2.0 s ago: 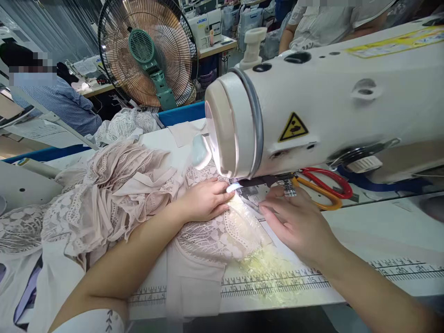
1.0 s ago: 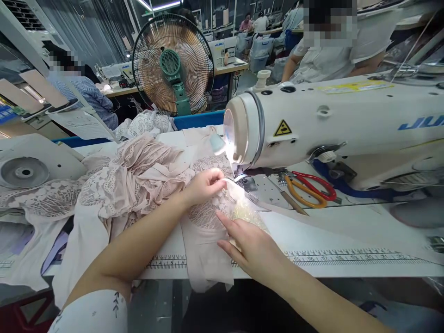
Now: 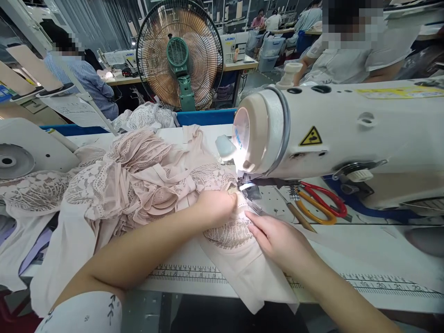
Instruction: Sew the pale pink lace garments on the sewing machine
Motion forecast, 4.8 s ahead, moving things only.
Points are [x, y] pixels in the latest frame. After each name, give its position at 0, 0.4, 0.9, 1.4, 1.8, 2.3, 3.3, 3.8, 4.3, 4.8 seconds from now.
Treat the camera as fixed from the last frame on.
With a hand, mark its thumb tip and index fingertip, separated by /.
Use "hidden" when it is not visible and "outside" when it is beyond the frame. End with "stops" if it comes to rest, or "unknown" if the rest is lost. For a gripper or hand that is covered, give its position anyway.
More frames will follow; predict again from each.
pale pink lace garment: [231, 233] [234, 232] [234, 228] [235, 218] [231, 209] [238, 207] [232, 199] [230, 183] [226, 180] [225, 174]
left hand: [225, 214]/[229, 204] [232, 212]/[230, 207] [234, 196]/[228, 200] [229, 239]/[221, 193] [221, 207]/[219, 178] [223, 192]/[228, 180] [228, 219]/[222, 195] [233, 214]/[233, 200] [250, 249]/[248, 235] [248, 253]/[249, 234]
right hand: [253, 224]/[244, 215] [254, 218]/[245, 212] [255, 216]/[247, 209] [262, 234]/[251, 222] [258, 225]/[246, 212] [248, 219]/[246, 210] [256, 224]/[247, 210] [285, 258]/[261, 239] [292, 259]/[262, 242] [279, 241]/[254, 222]

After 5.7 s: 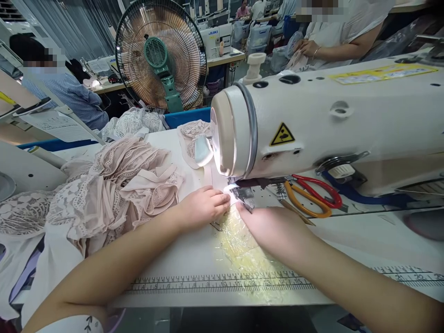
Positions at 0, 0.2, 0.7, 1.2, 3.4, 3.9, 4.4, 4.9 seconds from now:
pale pink lace garment: [205, 165] [201, 155] [195, 151] [200, 164] stops
pale pink lace garment: hidden hidden hidden [152, 207] outside outside outside outside
left hand: [223, 210]/[230, 207] [220, 203]/[227, 200] [210, 185]/[212, 173] [160, 212]/[156, 210] [218, 331]/[214, 276] outside/[240, 312] outside outside
right hand: [259, 230]/[240, 202] [276, 242]/[242, 211] [259, 250]/[252, 235] unknown

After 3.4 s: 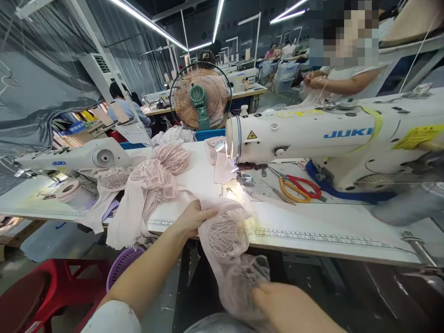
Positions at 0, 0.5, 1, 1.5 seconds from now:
pale pink lace garment: [229, 252] [234, 243] [241, 248] [235, 259]
left hand: [220, 209]/[221, 204] [228, 234]/[233, 223] [236, 270]/[241, 270] [239, 271]/[240, 275]
right hand: [260, 311]/[266, 306] [250, 230]/[252, 241] unknown

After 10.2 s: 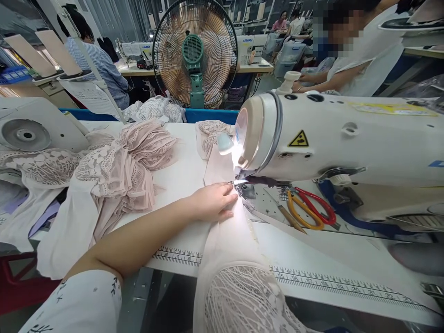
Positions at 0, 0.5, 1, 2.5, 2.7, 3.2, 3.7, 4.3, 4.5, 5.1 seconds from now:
pale pink lace garment: [239, 287] [241, 277] [234, 265] [210, 239] [209, 237] [206, 233] [203, 238] [208, 231] [207, 228] [204, 217]
left hand: [232, 215]/[234, 198] [236, 219]/[231, 210] [245, 227]/[233, 223] [240, 217]/[236, 195] [239, 216]/[233, 192] [216, 205]/[230, 205] [224, 226]/[239, 220] [228, 214]/[234, 213] [228, 209]/[234, 208] [218, 200]/[233, 196]

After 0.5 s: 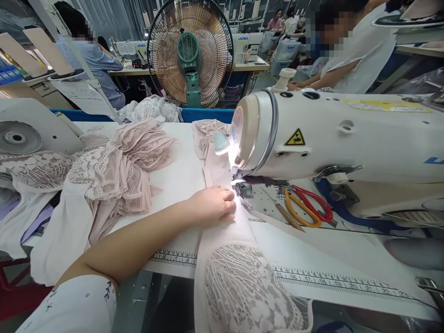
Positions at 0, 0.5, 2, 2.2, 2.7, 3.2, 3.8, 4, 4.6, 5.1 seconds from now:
pale pink lace garment: [239, 277] [232, 266] [208, 240] [207, 238] [204, 234] [201, 239] [206, 231] [205, 228] [201, 218] [199, 213]
left hand: [234, 219]/[229, 211] [243, 227]/[231, 223] [238, 217]/[233, 194] [237, 216]/[231, 192] [214, 205]/[228, 205] [222, 226]/[237, 220] [226, 214]/[232, 213] [225, 209]/[231, 208] [216, 200]/[230, 196] [219, 186]/[229, 187]

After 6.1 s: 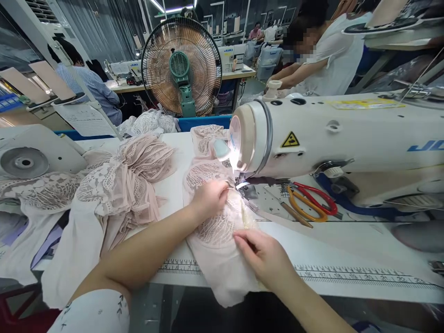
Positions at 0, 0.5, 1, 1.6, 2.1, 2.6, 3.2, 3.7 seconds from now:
pale pink lace garment: [216, 227] [224, 227] [227, 231] [227, 229] [227, 227] [226, 224] [229, 218] [228, 207]
left hand: [226, 191]/[227, 195] [224, 206]/[228, 203] [233, 204]/[233, 202] [228, 202]/[227, 205] [233, 197]/[229, 204] [233, 193]/[229, 198] [226, 245]/[220, 201] [213, 210]/[216, 178]
right hand: [240, 238]/[232, 242] [253, 231]/[243, 217] [256, 232]/[246, 218] [255, 227]/[245, 215] [255, 221]/[242, 209] [254, 218]/[244, 207] [261, 229]/[247, 220] [247, 212]/[242, 210]

